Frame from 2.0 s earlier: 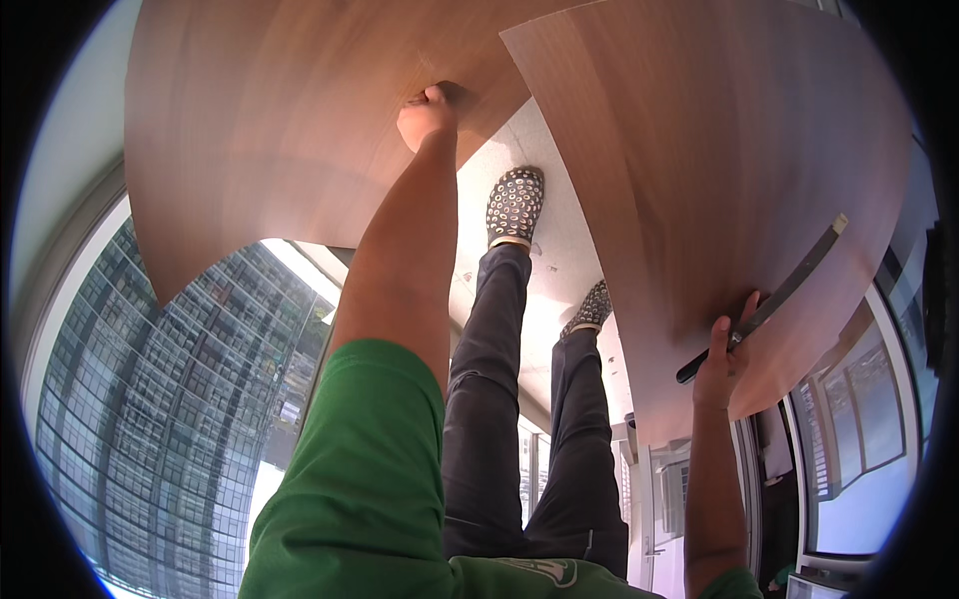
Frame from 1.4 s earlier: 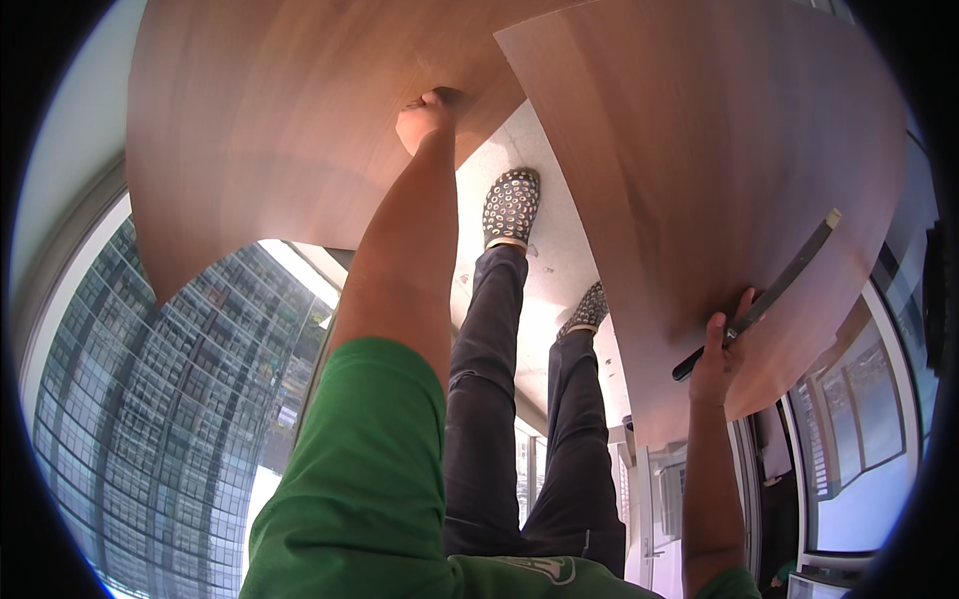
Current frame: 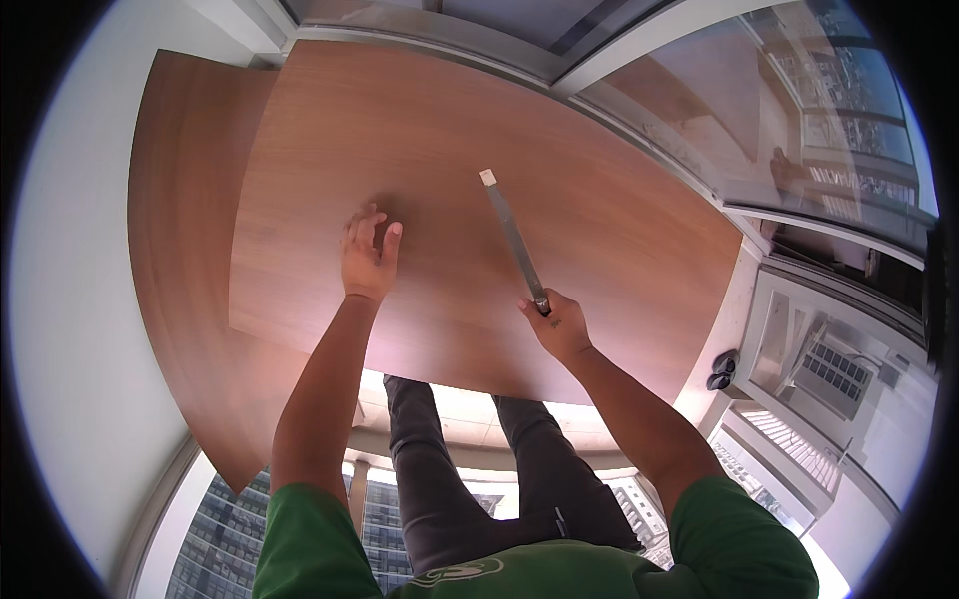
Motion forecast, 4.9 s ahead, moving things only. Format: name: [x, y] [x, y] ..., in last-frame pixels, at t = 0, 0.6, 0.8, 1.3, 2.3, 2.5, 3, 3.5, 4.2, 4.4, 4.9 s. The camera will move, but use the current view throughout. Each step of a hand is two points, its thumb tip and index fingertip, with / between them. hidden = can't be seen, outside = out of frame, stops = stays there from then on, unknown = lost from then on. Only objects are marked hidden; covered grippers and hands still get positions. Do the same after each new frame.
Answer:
metal file with black handle: [521, 258] [566, 151] [564, 117] [593, 106] [571, 112] [585, 120] [603, 121] [614, 129] [620, 131] [610, 136] [614, 146]
left hand: [397, 226]/[382, 216] [392, 142]/[346, 131] [396, 142]/[351, 130] unknown
right hand: [520, 303]/[538, 314] [585, 192]/[584, 172] [585, 154]/[585, 124] [631, 143]/[626, 140] [608, 139]/[609, 133] [622, 146]/[633, 149] [621, 123]/[642, 145] [621, 127]/[639, 146] [631, 133]/[653, 149] [618, 139]/[637, 151] [624, 151]/[643, 163]

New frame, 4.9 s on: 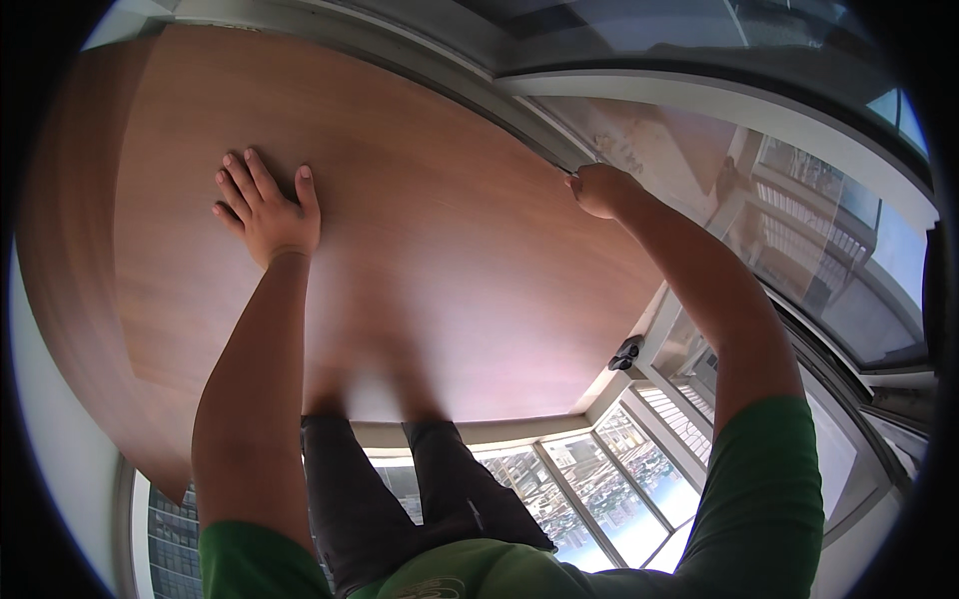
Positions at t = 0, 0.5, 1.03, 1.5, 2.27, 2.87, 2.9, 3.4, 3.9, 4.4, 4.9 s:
metal file with black handle: [559, 166] [584, 176] [587, 171] [583, 182] [565, 172] [504, 127] [503, 128] [485, 114] [533, 141] [553, 155] [551, 156]
right hand: [569, 178]/[588, 191] [620, 202]/[626, 218] [617, 192]/[623, 206] [609, 198]/[614, 212] [601, 196]/[607, 219] [527, 141]/[548, 168] [526, 140]/[548, 166] [496, 121]/[520, 140] [554, 158]/[575, 173] [570, 170]/[591, 185] [560, 164]/[580, 183]

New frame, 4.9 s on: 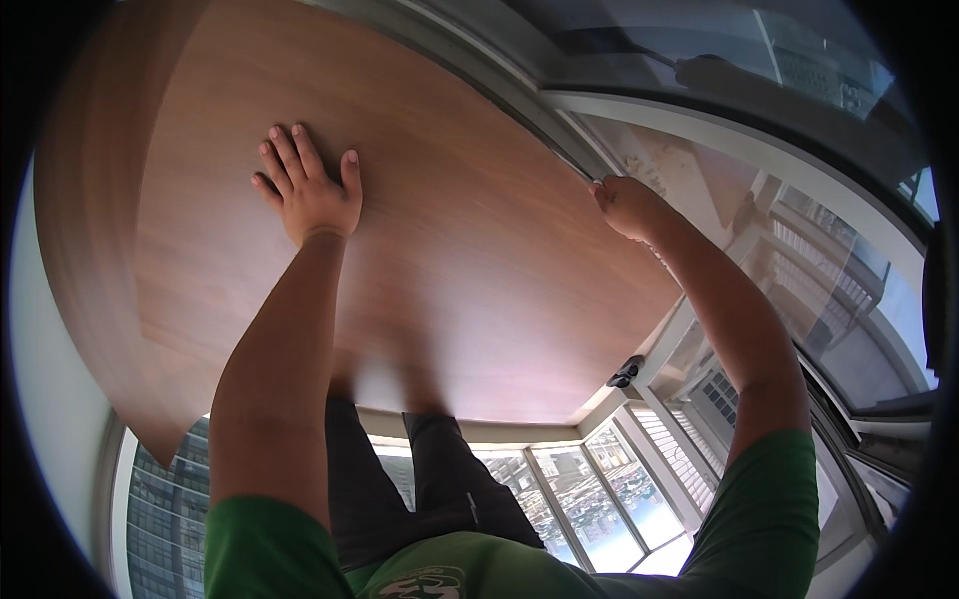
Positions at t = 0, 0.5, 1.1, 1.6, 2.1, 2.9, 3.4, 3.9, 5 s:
metal file with black handle: [583, 174] [573, 172] [540, 121] [452, 45] [403, 39] [415, 51] [438, 62] [466, 82] [480, 73]
right hand: [591, 182]/[607, 203] [590, 184]/[606, 208] [568, 145]/[581, 170] [491, 84]/[505, 106] [418, 62]/[463, 92] [428, 62]/[451, 77] [448, 64]/[476, 85] [478, 95]/[502, 107] [524, 112]/[535, 128]

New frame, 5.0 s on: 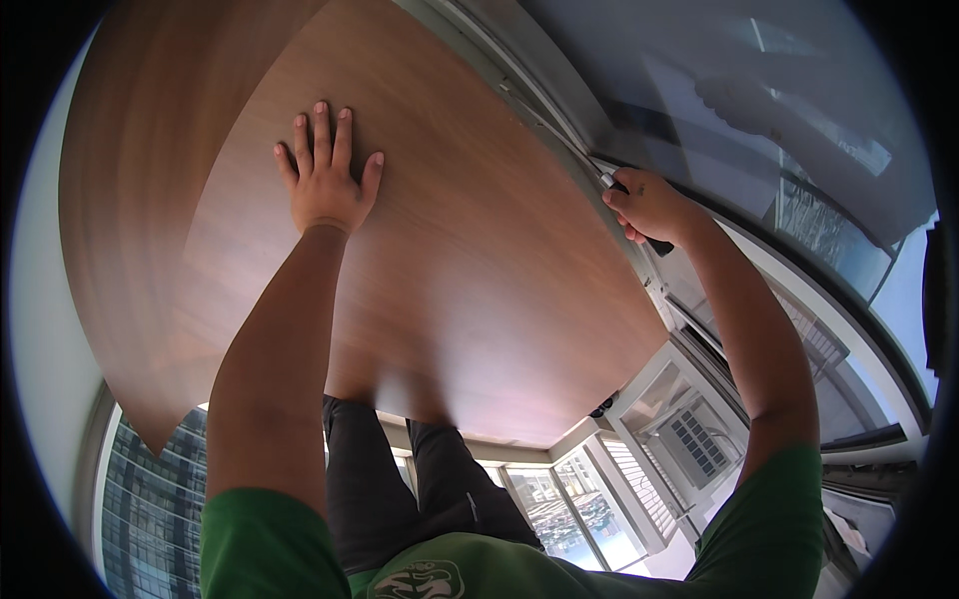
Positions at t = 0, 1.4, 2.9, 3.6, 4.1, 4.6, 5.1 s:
metal file with black handle: [575, 148] [585, 183] [572, 153] [473, 53] [468, 55] [463, 47] [479, 63]
right hand: [606, 192]/[606, 204] [597, 195]/[606, 205] [596, 177]/[602, 197] [502, 77]/[518, 108] [484, 72]/[498, 91] [482, 55]/[507, 80] [491, 63]/[515, 88]

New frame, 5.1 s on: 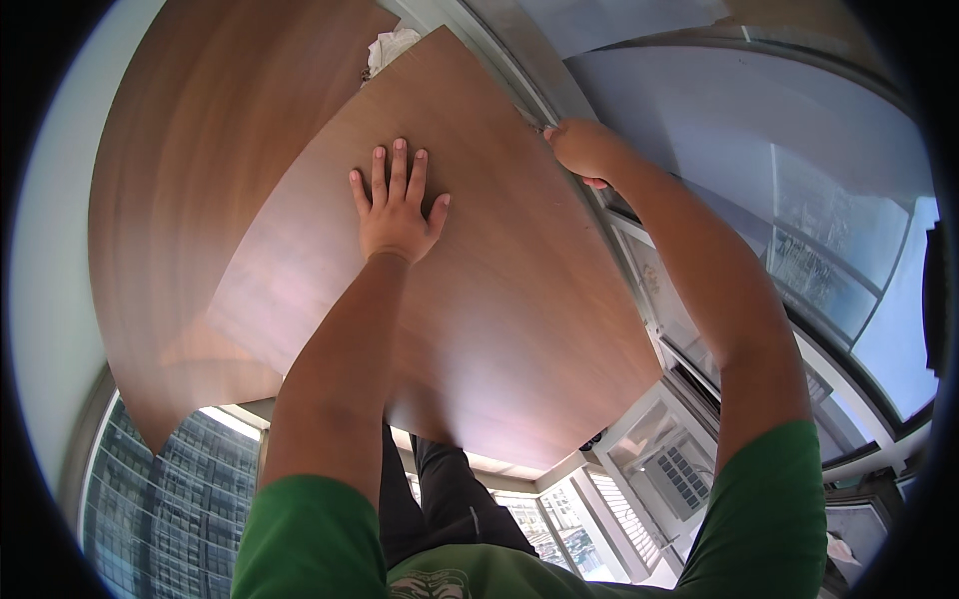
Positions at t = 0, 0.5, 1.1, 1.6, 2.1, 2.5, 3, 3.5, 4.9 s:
metal file with black handle: [538, 124] [554, 149] [545, 115] [536, 125] [559, 136] [540, 123] [550, 132] [566, 166] [516, 54]
right hand: [550, 127]/[564, 150] [569, 154]/[580, 178] [574, 138]/[588, 167] [556, 144]/[569, 171] [579, 139]/[595, 169] [554, 125]/[572, 150] [572, 144]/[588, 163] [583, 176]/[594, 197] [562, 188]/[550, 71]

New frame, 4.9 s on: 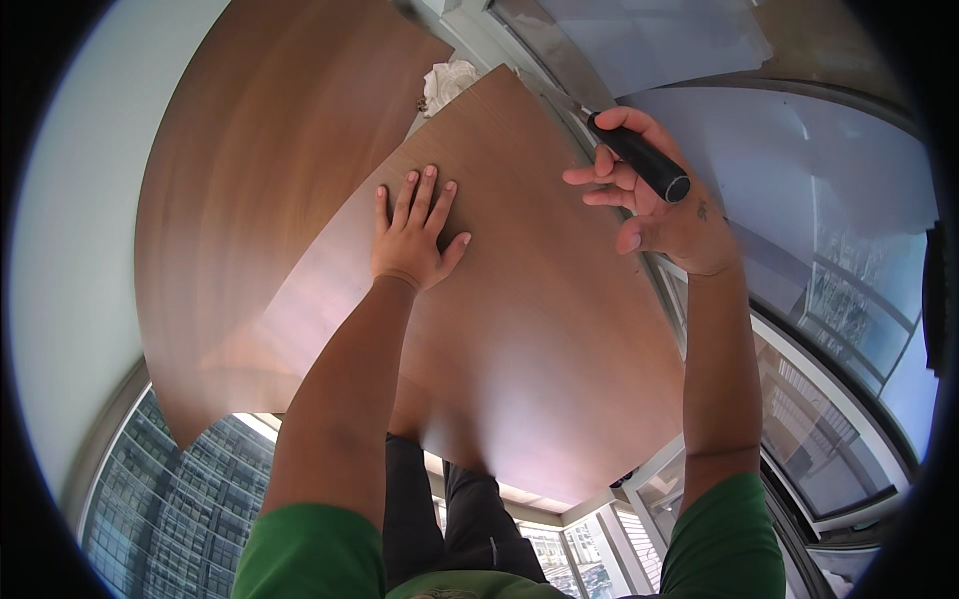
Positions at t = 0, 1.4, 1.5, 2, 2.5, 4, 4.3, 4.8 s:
metal file with black handle: [575, 108] [577, 112] [576, 108] [544, 89] [553, 79] [574, 106] [571, 103] [547, 86]
right hand: [616, 242]/[605, 122] [579, 37]/[579, 58] [584, 27]/[581, 55] [520, 8]/[534, 43] [506, 33]/[533, 52] [586, 23]/[566, 62] [546, 24]/[569, 57] [519, 22]/[539, 38]

